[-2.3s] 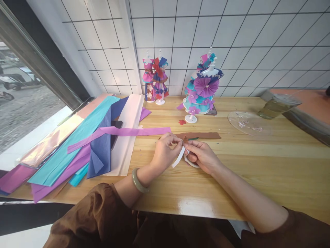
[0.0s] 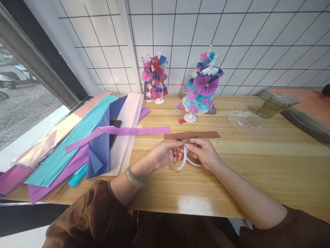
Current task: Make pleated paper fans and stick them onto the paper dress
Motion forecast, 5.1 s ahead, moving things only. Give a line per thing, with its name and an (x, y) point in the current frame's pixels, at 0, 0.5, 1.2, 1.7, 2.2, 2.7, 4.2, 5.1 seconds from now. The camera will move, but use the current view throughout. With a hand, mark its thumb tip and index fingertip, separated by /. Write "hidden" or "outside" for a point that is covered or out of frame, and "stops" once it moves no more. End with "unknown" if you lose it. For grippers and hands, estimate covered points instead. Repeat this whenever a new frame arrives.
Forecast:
left hand: (182, 143)/(184, 150) (183, 142)/(184, 151) (186, 145)/(186, 143) (184, 148)/(189, 142) (179, 147)/(184, 142) (181, 145)/(183, 143) (180, 144)/(178, 147) (178, 143)/(178, 146)
right hand: (186, 145)/(183, 143) (186, 143)/(185, 147) (187, 141)/(188, 148) (186, 142)/(188, 149) (186, 141)/(185, 146) (185, 141)/(186, 148) (186, 141)/(188, 148) (184, 143)/(183, 146)

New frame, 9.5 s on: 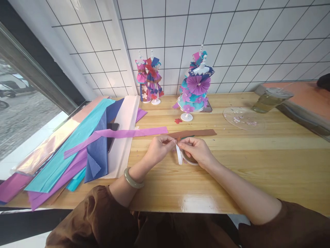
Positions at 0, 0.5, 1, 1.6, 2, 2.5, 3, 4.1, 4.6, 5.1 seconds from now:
small brown pleated paper fan: (178, 140) (175, 137) (175, 137) (174, 139) (173, 139) (172, 137) (171, 137) (173, 136) (174, 138) (177, 141)
yellow and black snips: (186, 137) (186, 137) (186, 137) (186, 137) (186, 137) (186, 137) (186, 137) (190, 131) (188, 142) (187, 145)
left hand: (177, 141)/(178, 145) (174, 139)/(174, 145) (174, 139)/(172, 143) (172, 138)/(174, 142) (173, 138)/(173, 143) (172, 137)/(172, 142) (171, 137)/(172, 143) (171, 137)/(172, 141) (173, 140)/(171, 140) (175, 142)/(174, 141)
right hand: (179, 143)/(179, 146) (181, 143)/(178, 139) (176, 147)/(179, 151) (177, 148)/(178, 153) (187, 139)/(182, 139) (193, 137)/(184, 133) (201, 133)/(194, 127) (194, 133)/(192, 135) (190, 145)/(187, 147) (189, 147)/(186, 149)

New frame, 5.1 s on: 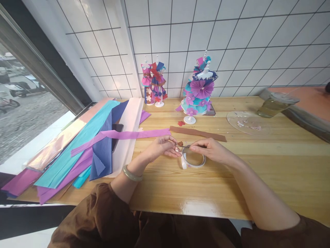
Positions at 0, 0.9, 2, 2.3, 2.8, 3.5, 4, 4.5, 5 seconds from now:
small brown pleated paper fan: (180, 143) (181, 144) (174, 135) (174, 136) (172, 134) (180, 142) (179, 146) stops
white tape backing strip: (184, 161) (185, 163) (177, 157) (176, 157) (179, 156) (172, 160) stops
left hand: (177, 144)/(177, 143) (177, 142)/(178, 144) (171, 135)/(171, 138) (171, 136)/(171, 138) (170, 134)/(169, 135) (178, 143)/(178, 146) (177, 145)/(178, 149) (178, 148)/(177, 153) (175, 137)/(175, 148)
right hand: (191, 149)/(188, 152) (190, 149)/(190, 153) (188, 147)/(185, 141) (179, 155)/(178, 150) (183, 158)/(178, 144) (182, 148)/(186, 131) (183, 151)/(182, 135) (183, 150)/(177, 148) (182, 149)/(180, 147)

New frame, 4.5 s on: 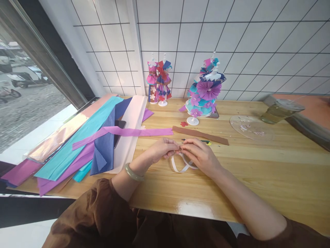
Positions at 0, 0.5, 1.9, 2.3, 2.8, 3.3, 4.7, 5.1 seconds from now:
small brown pleated paper fan: (181, 147) (180, 146) (182, 143) stops
left hand: (181, 148)/(180, 153) (179, 137)/(178, 148) (180, 144)/(179, 134) (183, 147)/(183, 137) (182, 146)/(182, 137) (183, 145)/(180, 134) (183, 146)/(181, 146) (183, 145)/(182, 145)
right hand: (186, 151)/(180, 148) (185, 150)/(183, 147) (186, 147)/(184, 141) (187, 147)/(183, 147) (190, 144)/(188, 145) (189, 142)/(187, 144) (188, 143)/(186, 141) (186, 144)/(186, 144)

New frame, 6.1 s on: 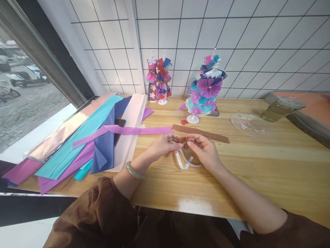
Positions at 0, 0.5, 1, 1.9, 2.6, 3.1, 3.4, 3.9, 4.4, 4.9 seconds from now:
white tape backing strip: (179, 161) (178, 161) (173, 156) hidden hidden hidden hidden hidden hidden hidden
left hand: (184, 145)/(182, 141) (182, 144)/(181, 144) (174, 132)/(173, 131) (184, 143)/(183, 136) (185, 148)/(186, 138) (184, 144)/(182, 134) (186, 148)/(186, 137) (182, 141)/(180, 134) (184, 142)/(183, 136) (183, 142)/(182, 136)

